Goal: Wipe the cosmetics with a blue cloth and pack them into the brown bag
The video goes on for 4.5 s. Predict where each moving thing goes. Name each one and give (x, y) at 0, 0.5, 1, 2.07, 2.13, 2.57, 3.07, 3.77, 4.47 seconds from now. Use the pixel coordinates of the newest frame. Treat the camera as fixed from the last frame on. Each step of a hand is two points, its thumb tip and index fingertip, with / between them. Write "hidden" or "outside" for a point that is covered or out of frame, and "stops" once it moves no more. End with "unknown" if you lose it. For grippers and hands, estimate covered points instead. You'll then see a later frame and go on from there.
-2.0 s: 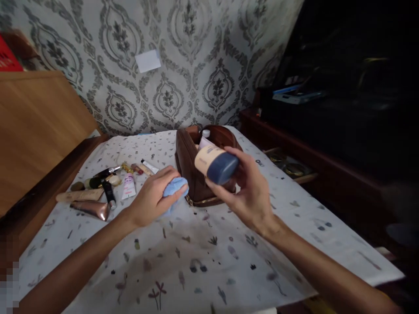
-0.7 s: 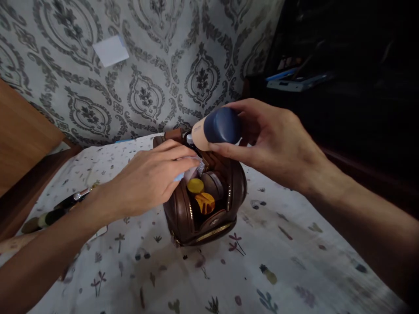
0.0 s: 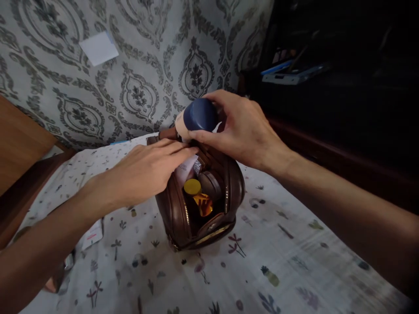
peach bottle with navy cap: (196, 120) (196, 159) hidden (182, 196) stops
brown leather bag: (200, 192) (195, 194) (194, 188) (193, 194) (193, 194) (192, 189) (193, 187) (192, 193) (192, 191)
pale blush tube: (187, 167) (174, 171) (175, 166) (173, 170) (173, 170) (173, 166) (172, 165) (173, 168) (167, 166)
left hand: (172, 163)/(194, 153) (150, 171)/(177, 155) (149, 171)/(179, 155) (148, 169)/(177, 158) (147, 170)/(176, 157) (149, 171)/(177, 153) (147, 171)/(175, 152) (149, 169)/(177, 154) (147, 164)/(170, 153)
right hand: (186, 133)/(194, 110) (191, 176)/(193, 153) (187, 207)/(184, 207) unknown

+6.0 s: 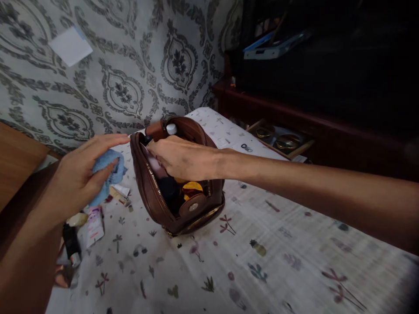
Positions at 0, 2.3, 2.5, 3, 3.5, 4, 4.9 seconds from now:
blue cloth: (107, 174) (112, 218) (122, 231) (127, 240) (122, 237) (85, 227) hidden
pale blush tube: (155, 163) (151, 155) stops
left hand: (119, 158)/(130, 140) (110, 210)/(125, 186) (119, 227)/(132, 204) (137, 242)/(138, 220) (123, 243)/(132, 233) (94, 233)/(95, 217) (85, 228)/(94, 214)
right hand: (162, 166)/(157, 167) (214, 230)/(194, 229) (217, 232)/(189, 228) (220, 239)/(188, 228) unknown

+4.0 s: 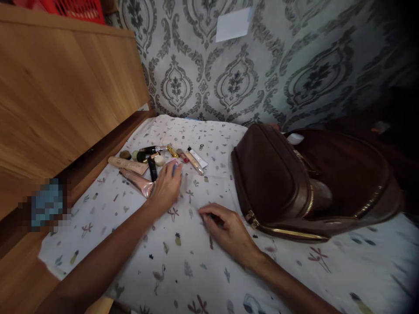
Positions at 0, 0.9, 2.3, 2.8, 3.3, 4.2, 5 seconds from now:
blue cloth: (175, 168) hidden hidden (170, 154) (177, 163) (198, 189) (200, 189)
black bottle with silver cap: (151, 150) (151, 150) hidden (162, 143) (190, 191) (195, 200) (204, 197)
left hand: (179, 177)/(183, 166) (173, 170)/(181, 164) (170, 148)/(167, 151) (179, 145)/(176, 143) unknown
right hand: (206, 216)/(197, 215) (209, 218)/(200, 219) (209, 221)/(199, 219) (209, 221)/(199, 216) (209, 226)/(212, 199) (209, 225)/(209, 201) (232, 220)/(213, 208)

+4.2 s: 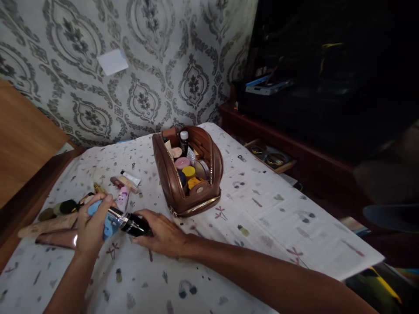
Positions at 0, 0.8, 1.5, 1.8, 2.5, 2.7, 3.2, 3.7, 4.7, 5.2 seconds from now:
blue cloth: (103, 218) (104, 218) (123, 224) (129, 226) (126, 235) (123, 241) (116, 252) (123, 244) (93, 248) (99, 239)
black bottle with silver cap: (130, 222) (123, 218) (145, 225) (146, 227) (131, 228) (121, 237) (109, 245) (114, 246) (78, 265) (104, 243)
left hand: (114, 194)/(110, 208) (109, 194)/(120, 199) unknown
right hand: (131, 243)/(131, 219) (128, 232)/(131, 225) (133, 241)/(134, 214) (131, 227)/(138, 217) (121, 239)/(130, 218) (121, 247)/(121, 223) (133, 237)/(137, 218) (144, 226)/(158, 219) (125, 227)/(142, 223) (130, 228)/(142, 218)

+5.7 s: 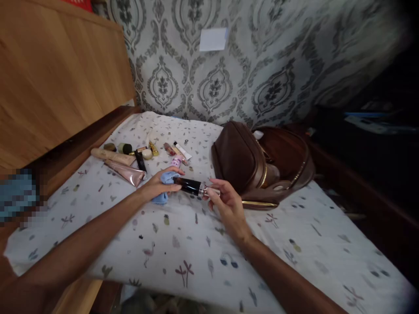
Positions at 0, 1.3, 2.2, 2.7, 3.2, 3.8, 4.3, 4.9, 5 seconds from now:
blue cloth: (164, 186) (166, 187) (173, 185) (167, 200) (171, 200) (220, 184) (250, 209) (250, 220) (250, 218)
black bottle with silver cap: (194, 187) (197, 190) (198, 197) (201, 198) (204, 196) (279, 167) (347, 136) (293, 161) (292, 166)
left hand: (183, 187)/(183, 176) (184, 188)/(181, 180) (187, 187)/(186, 174) (186, 211)/(189, 196) (187, 198)/(184, 199) (249, 183)/(247, 179) (231, 205)/(268, 187) (225, 215)/(269, 200) (226, 211)/(270, 197)
right hand: (207, 189)/(209, 182) (211, 189)/(211, 195) (209, 197)/(208, 195) (215, 199)/(214, 194) (220, 191)/(216, 192) (312, 148)/(297, 146) (363, 123)/(361, 115) (283, 159)/(291, 159) (287, 160)/(291, 162)

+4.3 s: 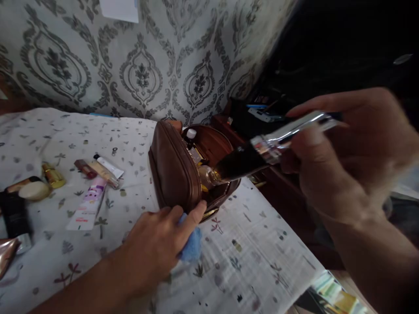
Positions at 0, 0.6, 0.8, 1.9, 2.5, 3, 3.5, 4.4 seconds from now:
blue cloth: (191, 240) (193, 251) (192, 250) (191, 251) (165, 249) (161, 250) (194, 262) (196, 280)
black bottle with silver cap: (265, 151) (225, 182) (224, 183) (231, 161) (214, 181) (209, 167) (223, 166) (231, 180)
left hand: (170, 239)/(204, 202) (168, 250)/(208, 214) (168, 245)/(208, 211) (183, 247)/(203, 207) (210, 222)/(196, 218) (202, 216)/(197, 224) (183, 269)/(206, 228) (193, 284)/(209, 264)
right hand: (280, 136)/(274, 122) (211, 173)/(219, 169) (215, 171)/(219, 169) (243, 140)/(247, 138) (246, 157)/(235, 129) (212, 196)/(191, 185) (216, 168)/(215, 142) (221, 171)/(216, 169)

